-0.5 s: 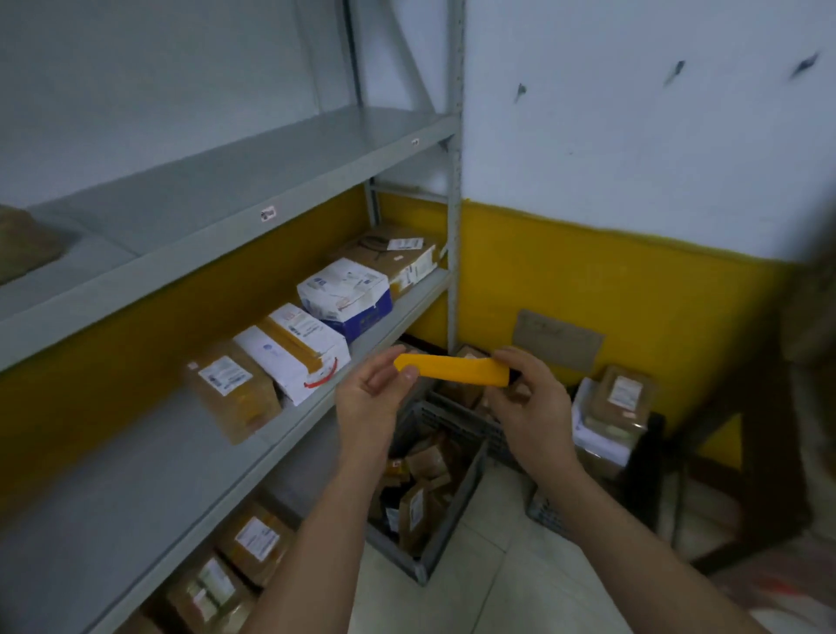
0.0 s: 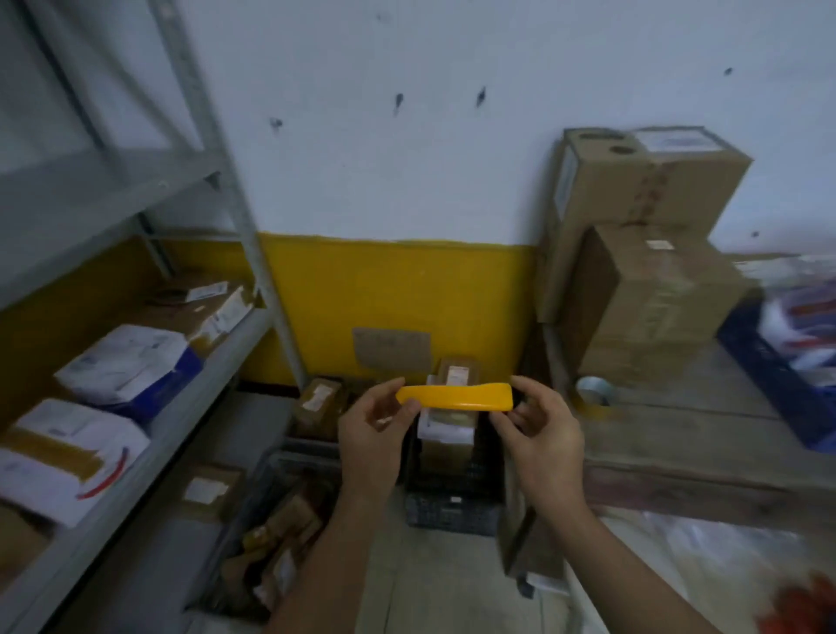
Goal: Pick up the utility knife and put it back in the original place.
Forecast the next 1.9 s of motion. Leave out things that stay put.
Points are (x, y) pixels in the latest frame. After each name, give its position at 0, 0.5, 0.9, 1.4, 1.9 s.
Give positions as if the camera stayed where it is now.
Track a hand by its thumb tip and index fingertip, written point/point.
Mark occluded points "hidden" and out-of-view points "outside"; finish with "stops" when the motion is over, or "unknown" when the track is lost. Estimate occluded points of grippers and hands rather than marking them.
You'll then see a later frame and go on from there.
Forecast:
yellow utility knife: (456, 396) (668, 403) (665, 415) (662, 406) (656, 413)
left hand: (413, 401)/(404, 381) (625, 399)/(631, 385) (623, 401)/(629, 396) (621, 409)/(618, 408) (614, 415)/(614, 410)
right hand: (493, 414)/(510, 381) (702, 414)/(714, 392) (702, 415)/(707, 401) (701, 407)/(703, 399) (698, 418)/(694, 408)

